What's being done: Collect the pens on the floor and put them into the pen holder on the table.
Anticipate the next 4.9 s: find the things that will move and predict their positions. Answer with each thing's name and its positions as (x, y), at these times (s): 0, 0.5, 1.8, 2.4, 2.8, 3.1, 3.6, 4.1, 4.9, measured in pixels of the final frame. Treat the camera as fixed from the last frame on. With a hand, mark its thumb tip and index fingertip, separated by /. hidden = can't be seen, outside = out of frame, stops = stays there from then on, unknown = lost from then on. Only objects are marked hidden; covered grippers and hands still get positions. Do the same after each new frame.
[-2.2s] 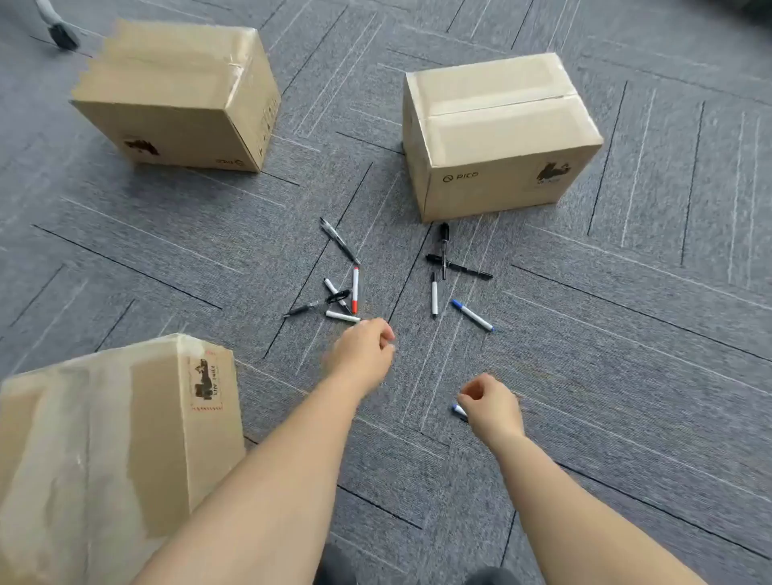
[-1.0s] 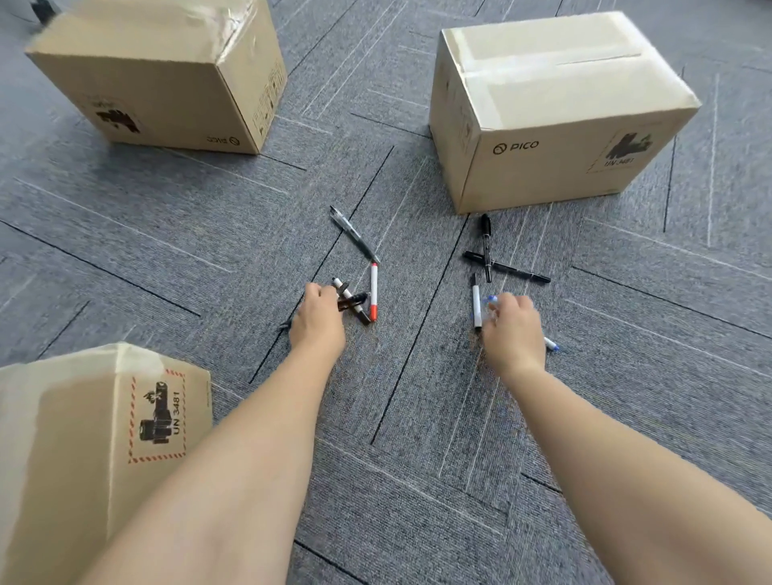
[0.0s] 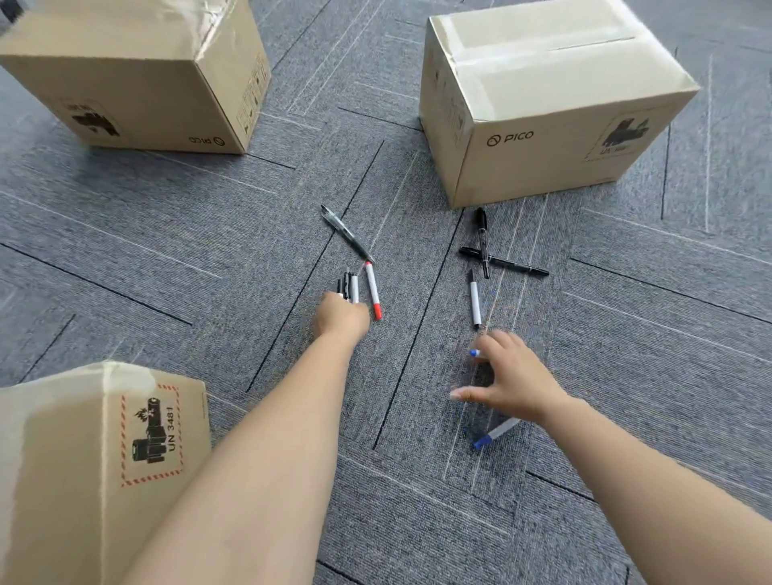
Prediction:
bunch of pens: (352, 289) (368, 287) (347, 237) (365, 232) (363, 242) (274, 216) (154, 136) hidden hidden
left hand: (360, 302)/(348, 306) (375, 301)/(365, 304) (359, 253)/(347, 254) (376, 243)/(367, 256) (356, 257)/(370, 264) (279, 187)/(286, 227) (177, 102)/(223, 146) unknown
right hand: (448, 399)/(466, 352) (480, 431)/(479, 403) (483, 243)/(501, 242) (491, 281)/(503, 269) (383, 251)/(385, 260) (279, 203)/(286, 230) (123, 95)/(166, 136) unknown

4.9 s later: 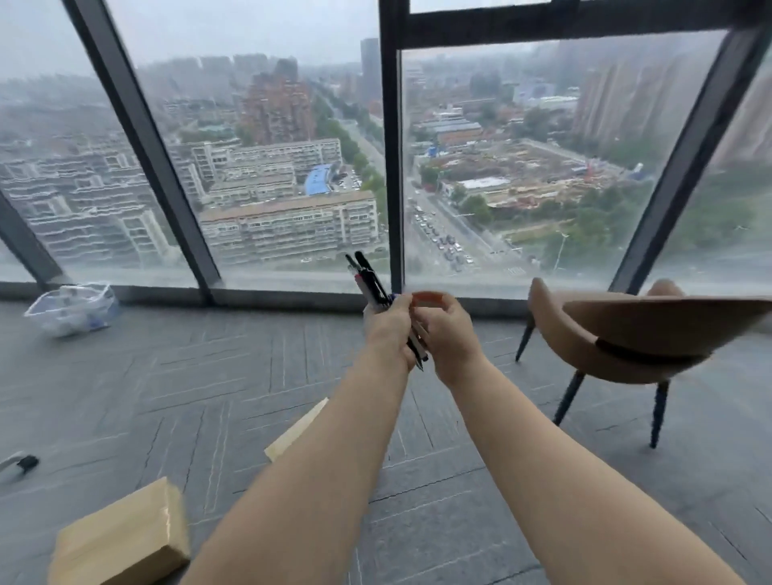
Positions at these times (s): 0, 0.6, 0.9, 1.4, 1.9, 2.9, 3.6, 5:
bunch of pens: (386, 304) outside outside hidden hidden outside outside outside
left hand: (411, 297)/(401, 297) outside outside unknown
right hand: (413, 309)/(411, 300) outside outside unknown

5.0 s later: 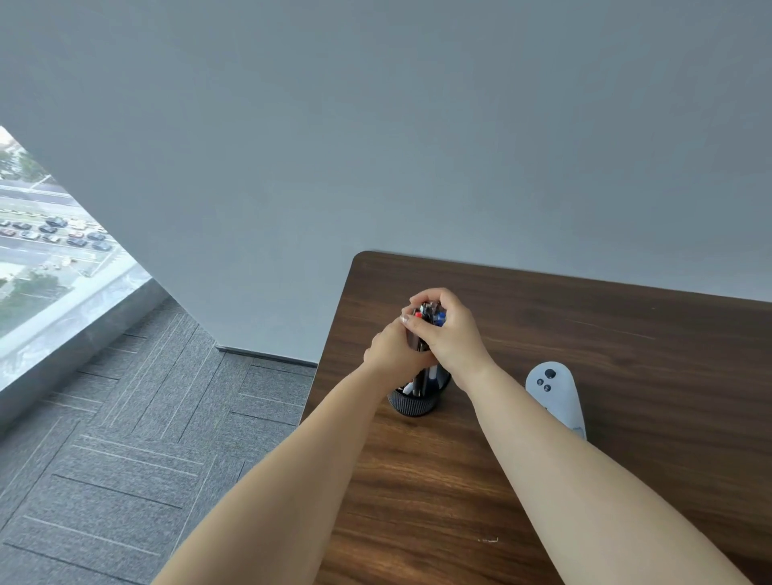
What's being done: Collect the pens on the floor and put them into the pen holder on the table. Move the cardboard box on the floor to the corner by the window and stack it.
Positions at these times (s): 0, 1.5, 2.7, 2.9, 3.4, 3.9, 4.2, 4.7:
bunch of pens: (423, 340) (434, 300) hidden hidden hidden hidden hidden hidden
black mesh pen holder: (417, 391) (424, 318) hidden hidden hidden hidden hidden hidden
left hand: (446, 356)/(428, 328) (443, 333)/(399, 290) unknown
right hand: (406, 318)/(411, 304) (437, 336)/(452, 289) unknown

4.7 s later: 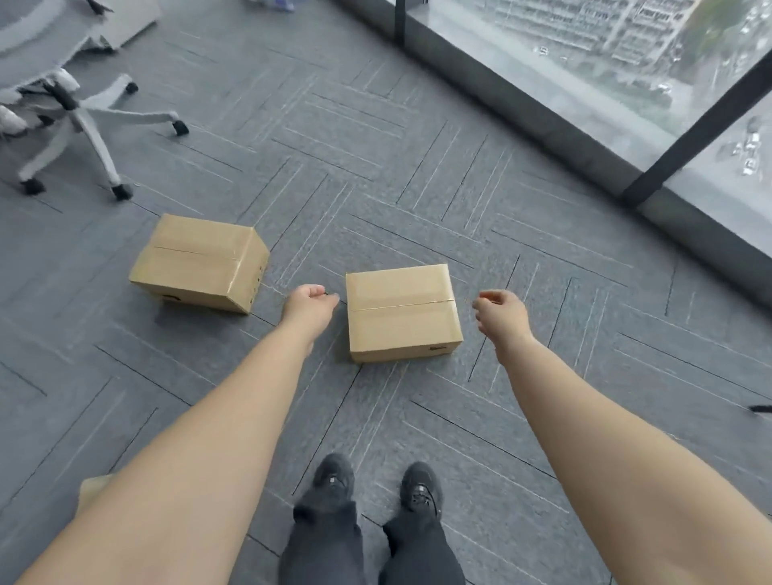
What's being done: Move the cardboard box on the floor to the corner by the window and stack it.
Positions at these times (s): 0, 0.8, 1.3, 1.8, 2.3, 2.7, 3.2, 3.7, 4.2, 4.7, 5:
PICO cardboard box with smooth tape: (402, 312) (400, 314) (427, 296) (729, 327) hidden hidden hidden hidden hidden hidden hidden
left hand: (337, 293)/(326, 289) (370, 302)/(361, 305) (386, 271)/(360, 268) (682, 219)/(603, 202) unknown
right hand: (477, 301)/(476, 294) (429, 301)/(457, 302) (467, 290)/(496, 302) outside unknown

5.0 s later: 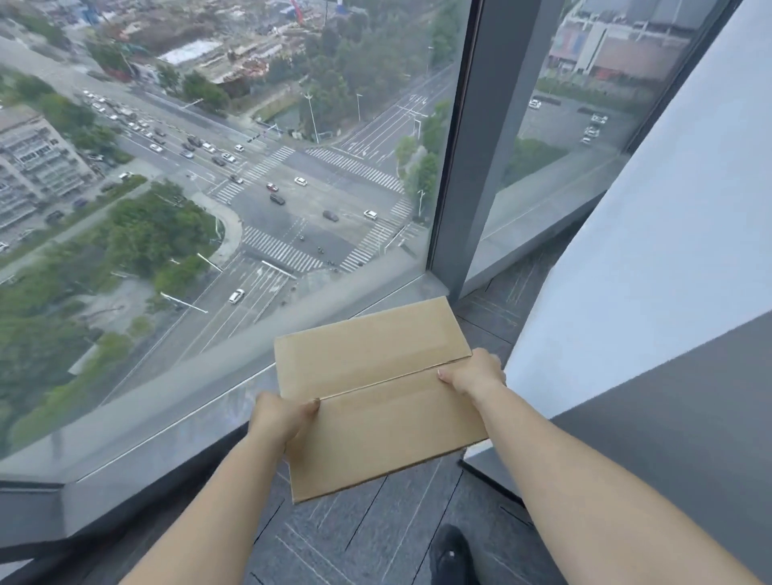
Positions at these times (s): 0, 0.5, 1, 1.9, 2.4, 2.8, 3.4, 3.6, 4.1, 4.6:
PICO cardboard box with smooth tape: (379, 396) (398, 388) (400, 379) (453, 362) (452, 355) (438, 324) hidden hidden hidden hidden
left hand: (326, 397)/(297, 408) (369, 399)/(347, 409) (380, 385)/(361, 391) (438, 386)/(436, 389) (423, 376)/(425, 384) (285, 288)/(288, 293) unknown
right hand: (440, 369)/(466, 360) (421, 362)/(445, 355) (422, 356)/(444, 347) (454, 364)/(464, 351) (457, 374)/(456, 356) (350, 288)/(353, 288) outside unknown

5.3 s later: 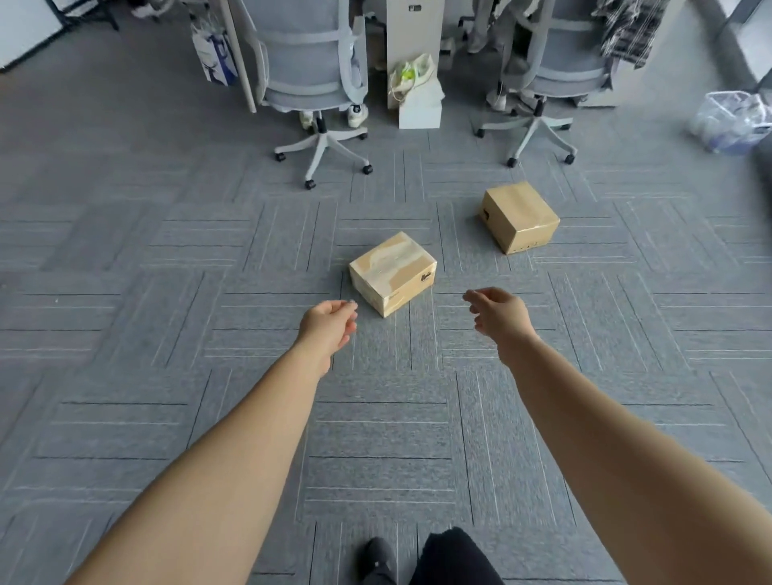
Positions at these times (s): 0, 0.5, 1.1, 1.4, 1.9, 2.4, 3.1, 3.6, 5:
cardboard box with wide wrinkled tape: (392, 274) (392, 274) (392, 274) (394, 274) (391, 261) (429, 172) (597, 149) (733, 510) hidden
left hand: (353, 303)/(354, 305) (362, 217)/(344, 235) (370, 247)/(348, 269) (375, 255)/(358, 283) (375, 247)/(357, 262) (406, 147)/(381, 153) (583, 80)/(559, 87) outside unknown
right hand: (467, 294)/(464, 299) (423, 201)/(433, 201) (396, 231)/(415, 231) (407, 246)/(424, 243) (405, 236)/(419, 239) (457, 150)/(470, 157) (662, 128)/(670, 166) outside unknown

